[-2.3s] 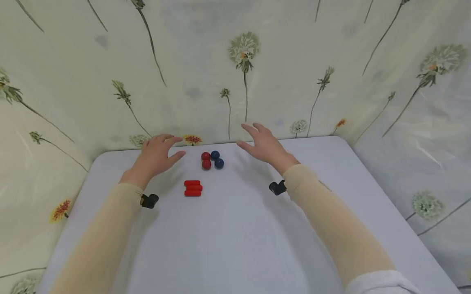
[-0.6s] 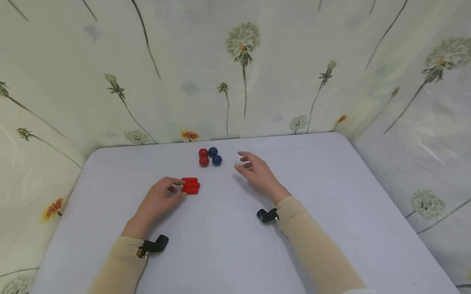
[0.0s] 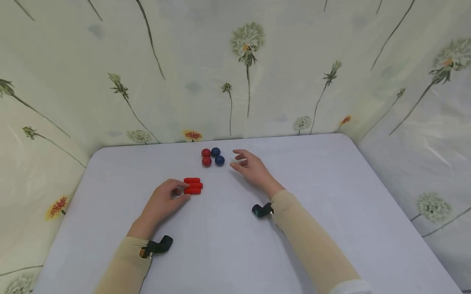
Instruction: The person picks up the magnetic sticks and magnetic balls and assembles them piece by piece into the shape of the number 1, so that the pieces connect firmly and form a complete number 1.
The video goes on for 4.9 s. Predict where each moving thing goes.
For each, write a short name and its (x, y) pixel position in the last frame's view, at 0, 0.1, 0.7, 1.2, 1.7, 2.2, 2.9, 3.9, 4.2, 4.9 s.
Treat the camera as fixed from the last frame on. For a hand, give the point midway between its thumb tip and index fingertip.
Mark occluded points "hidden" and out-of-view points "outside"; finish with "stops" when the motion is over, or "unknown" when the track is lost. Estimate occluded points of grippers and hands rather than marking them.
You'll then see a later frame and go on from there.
blue magnetic ball: (219, 161) (219, 161) (219, 161) (220, 160) (220, 161) (224, 162) (232, 166) stops

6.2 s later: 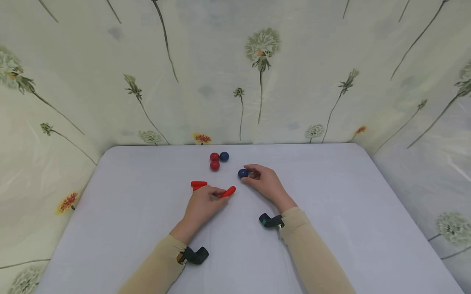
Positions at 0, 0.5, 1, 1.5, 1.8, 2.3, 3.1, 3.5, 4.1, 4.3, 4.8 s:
red magnetic stick: (228, 193) (230, 190) (232, 187) (236, 185) stops
left hand: (236, 193) (238, 190) (240, 188) (243, 185) stops

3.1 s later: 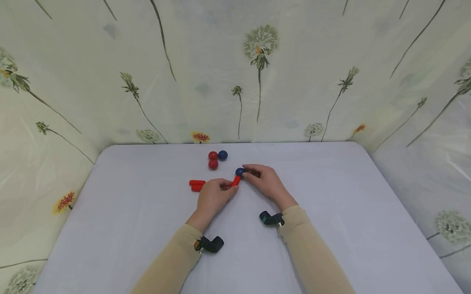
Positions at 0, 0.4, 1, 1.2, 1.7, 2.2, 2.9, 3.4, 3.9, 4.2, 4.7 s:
left hand: (244, 184) (245, 185) (245, 185) (245, 185) (244, 185) (230, 180) (220, 170) (221, 162) (224, 163) stops

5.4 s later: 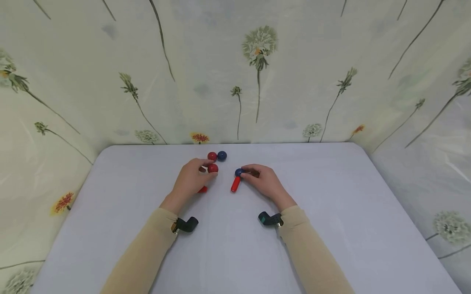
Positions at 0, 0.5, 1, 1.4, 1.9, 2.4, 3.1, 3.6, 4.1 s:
red magnetic ball: (213, 169) (214, 179) (219, 192) (223, 197) (224, 197) (225, 198) (227, 196) stops
left hand: (224, 168) (226, 178) (231, 188) (235, 193) (236, 195) stops

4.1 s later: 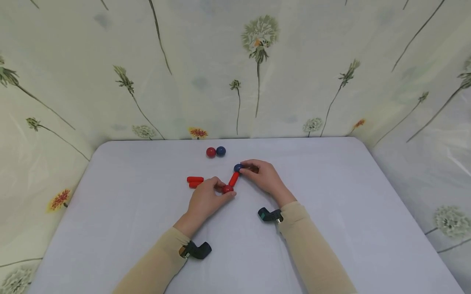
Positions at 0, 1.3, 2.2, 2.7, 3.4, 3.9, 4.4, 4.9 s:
left hand: (239, 189) (239, 189) (239, 189) (238, 188) (221, 184) (209, 182) (205, 183) (206, 184)

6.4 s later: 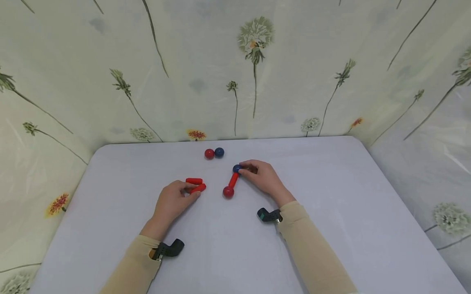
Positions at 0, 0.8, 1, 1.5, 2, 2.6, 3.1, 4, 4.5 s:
red magnetic stick: (198, 189) (199, 188) (199, 189) (203, 192) (207, 196) (214, 201) (216, 202) stops
left hand: (207, 189) (208, 189) (209, 189) (212, 192) (216, 196) (223, 201) (225, 202) stops

